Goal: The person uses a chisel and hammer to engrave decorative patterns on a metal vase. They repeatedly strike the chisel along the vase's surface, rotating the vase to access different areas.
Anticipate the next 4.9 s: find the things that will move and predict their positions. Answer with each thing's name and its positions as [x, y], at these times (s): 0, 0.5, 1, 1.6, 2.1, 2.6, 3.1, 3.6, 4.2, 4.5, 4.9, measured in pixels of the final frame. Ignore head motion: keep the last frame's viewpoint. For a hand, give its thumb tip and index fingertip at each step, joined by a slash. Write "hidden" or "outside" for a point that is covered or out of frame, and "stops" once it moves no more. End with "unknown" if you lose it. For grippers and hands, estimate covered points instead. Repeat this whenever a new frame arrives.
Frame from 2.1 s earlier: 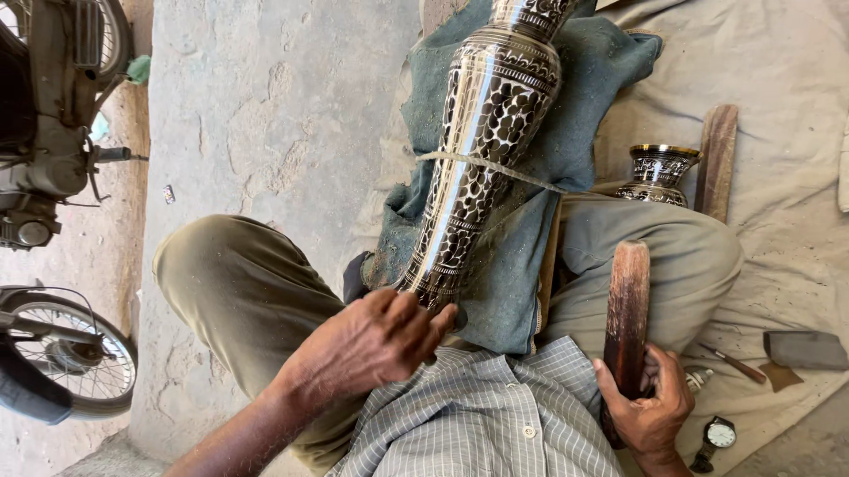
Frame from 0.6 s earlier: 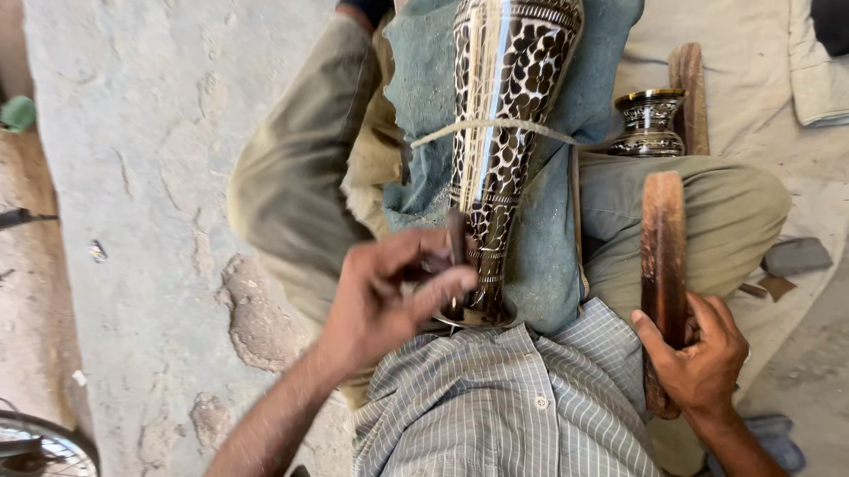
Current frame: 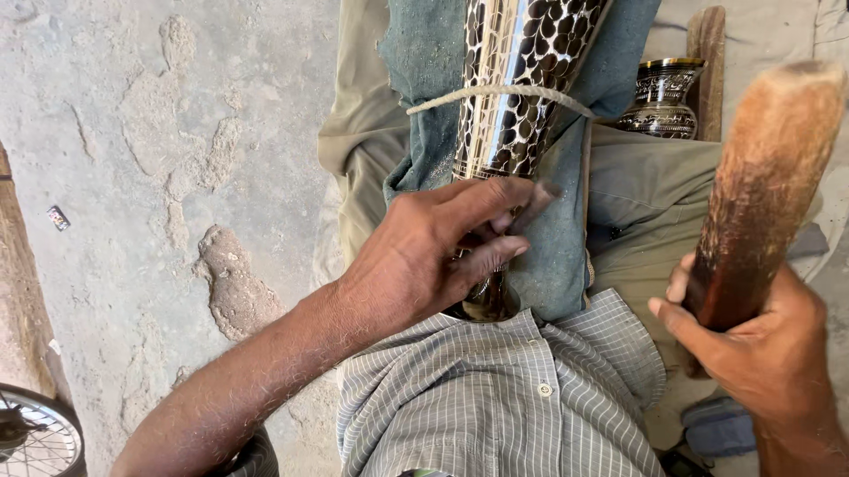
wooden mallet stick: [753, 212] [705, 221] [673, 240] [699, 229] [735, 237] [738, 250] [752, 265] [710, 220] [656, 122] [612, 182] [720, 185]
small metal chisel: [524, 216] [541, 233] [535, 227] [536, 228] [541, 234] [549, 241] [554, 245] [504, 210] [513, 210] [509, 219] [526, 212]
left hand: [522, 252]/[535, 200] [521, 265]/[542, 210] [516, 262]/[539, 203] [518, 263]/[544, 203] [525, 268]/[556, 210] [529, 271]/[568, 219] [529, 273]/[576, 227] [505, 247]/[513, 184] [506, 253]/[515, 184] [505, 256]/[516, 191] [510, 254]/[531, 187]
right hand: [668, 307]/[691, 273] [722, 283]/[730, 237] [703, 283]/[706, 260] [695, 287]/[701, 261] [689, 297]/[703, 266] [710, 302]/[715, 273] [705, 316]/[713, 312] [610, 226]/[646, 211] [712, 230]/[693, 171] [706, 236]/[699, 189] [767, 247]/[777, 220]

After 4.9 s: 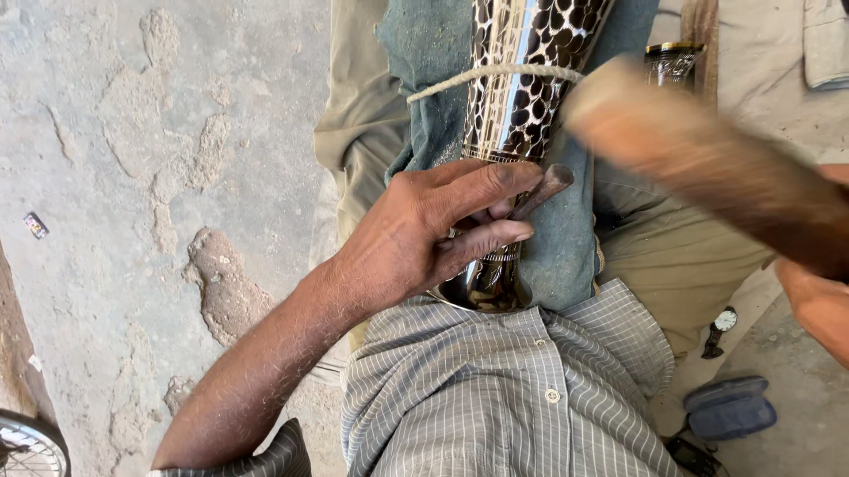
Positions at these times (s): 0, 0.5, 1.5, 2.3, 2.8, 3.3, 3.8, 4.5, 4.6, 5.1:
wooden mallet stick: [716, 170] [826, 158] [828, 167] [800, 112] [694, 177] [829, 127] [747, 177] [765, 158] [779, 164] outside
small metal chisel: [536, 197] [547, 199] [551, 207] [506, 189] [510, 190] [523, 194] [534, 197] [538, 203] [538, 206] [501, 183]
left hand: [521, 241]/[541, 171] [528, 244]/[554, 180] [530, 244]/[562, 179] [502, 230]/[508, 161] [501, 235]/[515, 168] [509, 240]/[527, 181] [516, 242]/[539, 173] [515, 247]/[544, 180] [515, 246]/[536, 185] [502, 229]/[506, 167]
right hand: [766, 229]/[774, 202] [767, 237]/[778, 221] [769, 257]/[777, 248] [768, 235]/[781, 184] [771, 244]/[790, 198] [784, 247]/[807, 200] [785, 246]/[810, 200] [799, 243]/[830, 199] [795, 241]/[826, 197] [768, 210]/[798, 165]

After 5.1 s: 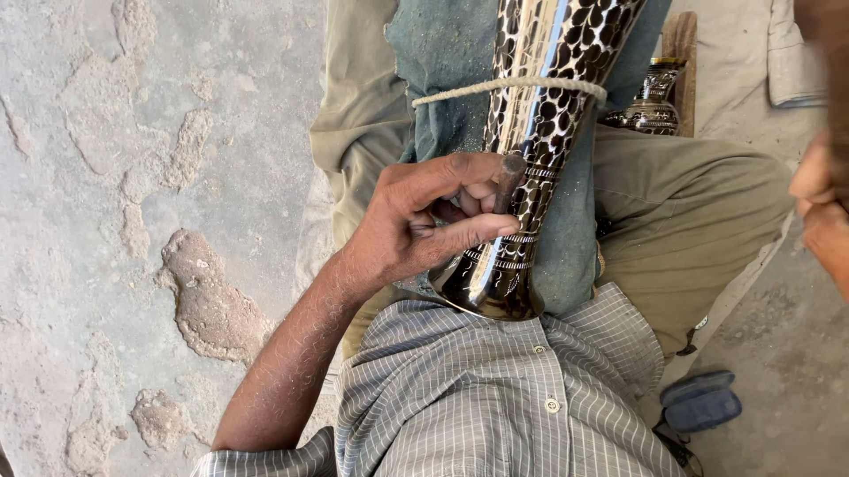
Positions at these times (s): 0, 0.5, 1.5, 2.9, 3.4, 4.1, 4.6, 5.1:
wooden mallet stick: [833, 86] [687, 186] [811, 130] [709, 158] [756, 238] [637, 216] [741, 275] [654, 230]
small metal chisel: [505, 188] [509, 201] [518, 198] [517, 200] [557, 207] [538, 199] [546, 207] [539, 226]
left hand: [506, 233]/[511, 173] [505, 236]/[517, 179] [507, 240]/[526, 183] [509, 232]/[528, 182] [549, 238]/[564, 194] [531, 236]/[543, 184] [529, 246]/[546, 193] [525, 254]/[559, 215]
right hand: [739, 217]/[766, 176] [671, 183]/[695, 140] [677, 183]/[708, 142] [748, 220]/[792, 189] [685, 222]/[743, 196] [645, 280]/[659, 262] [667, 286]/[681, 271] [678, 299]/[689, 280]

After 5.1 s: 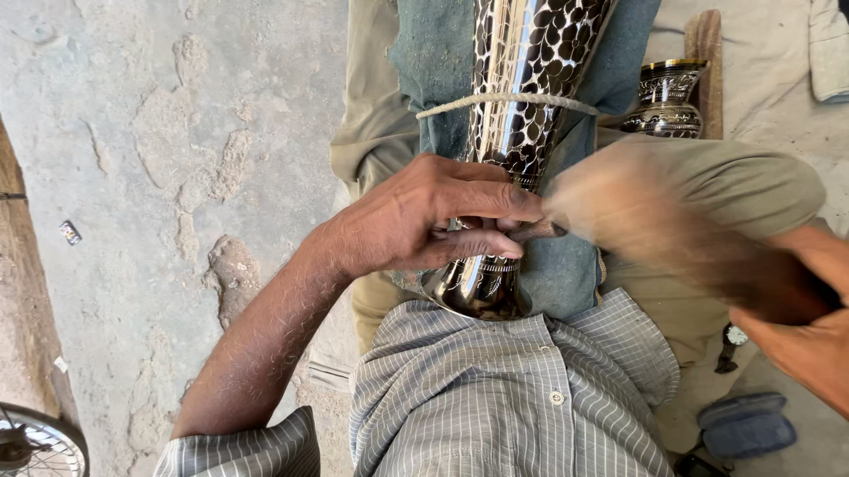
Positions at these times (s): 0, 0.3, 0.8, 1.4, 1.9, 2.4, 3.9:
wooden mallet stick: [690, 238] [712, 214] outside [609, 220] [609, 220] [662, 243] [657, 247]
small metal chisel: [533, 231] [530, 210] [519, 201] [398, 184] [471, 226] [517, 221] [529, 225]
tall engraved metal vase: [523, 98] [523, 98] [523, 98] [523, 98] [530, 117] stops
left hand: [519, 258]/[554, 219] [515, 250]/[538, 201] [506, 248]/[523, 201] [418, 188]/[399, 163] [504, 253]/[485, 210] [515, 259]/[516, 207] [518, 256]/[538, 206]
right hand: [721, 314]/[734, 295] [772, 281]/[800, 266] [772, 270]/[808, 254] [579, 308]/[600, 251] [530, 299]/[522, 231] [620, 293]/[644, 218] [669, 296]/[684, 262]

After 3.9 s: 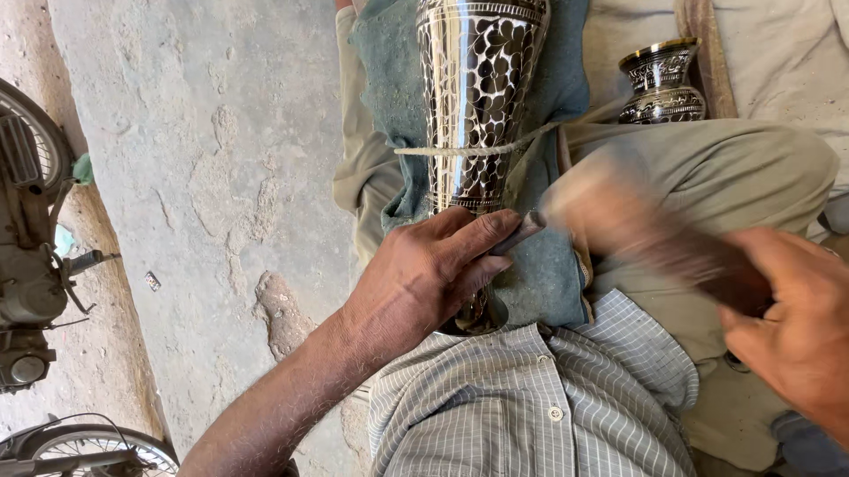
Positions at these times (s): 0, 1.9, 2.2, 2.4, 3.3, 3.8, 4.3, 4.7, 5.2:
wooden mallet stick: [661, 241] [755, 202] [733, 186] [659, 207] [767, 191] [702, 236] [700, 243] [832, 197] [675, 199]
small metal chisel: [515, 235] [484, 232] [483, 233] [489, 237] [507, 238] [516, 244] [522, 250] [483, 224] [491, 235]
left hand: [507, 266]/[521, 214] [483, 268]/[480, 211] [484, 269]/[477, 209] [488, 271]/[484, 209] [498, 277]/[511, 219] [501, 280]/[518, 223] [506, 285]/[527, 226] [491, 263]/[488, 219] [495, 267]/[488, 207]
right hand: [708, 291]/[719, 252] [735, 287]/[737, 289] [759, 274]/[746, 256] [750, 270]/[734, 251] [734, 268]/[737, 262] [749, 276]/[746, 271] [745, 277]/[741, 271] [765, 262]/[767, 263] [779, 230]/[780, 224]

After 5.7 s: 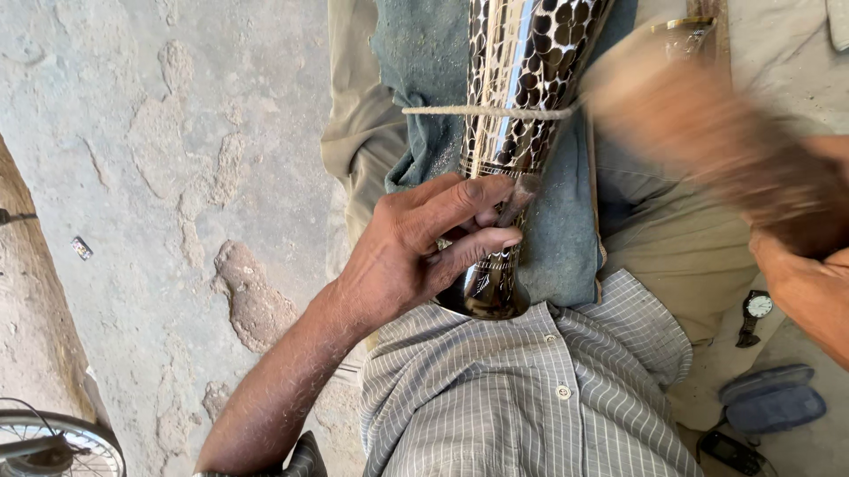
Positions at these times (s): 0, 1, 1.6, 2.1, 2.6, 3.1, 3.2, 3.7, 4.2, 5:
wooden mallet stick: [723, 146] [714, 194] [745, 186] [713, 197] [777, 105] [668, 177] [678, 145] [795, 102] [742, 159] [825, 110]
small metal chisel: [516, 203] [535, 211] [535, 216] [525, 220] [488, 192] [492, 203] [496, 196] [505, 198] [519, 202] [510, 197]
left hand: [511, 250]/[517, 188] [519, 254]/[533, 196] [519, 256]/[538, 195] [511, 250]/[528, 201] [490, 237]/[492, 179] [492, 241]/[498, 184] [492, 244]/[499, 186] [496, 243]/[507, 190] [506, 245]/[520, 189] [508, 237]/[513, 192]
right hand: [761, 234]/[756, 228] [779, 230]/[767, 210] [778, 238]/[765, 228] [771, 238]/[762, 225] [750, 202]/[732, 176] [758, 210]/[744, 184] [760, 209]/[746, 185] [776, 214]/[766, 195] [804, 214]/[798, 203] [831, 193]/[823, 184]

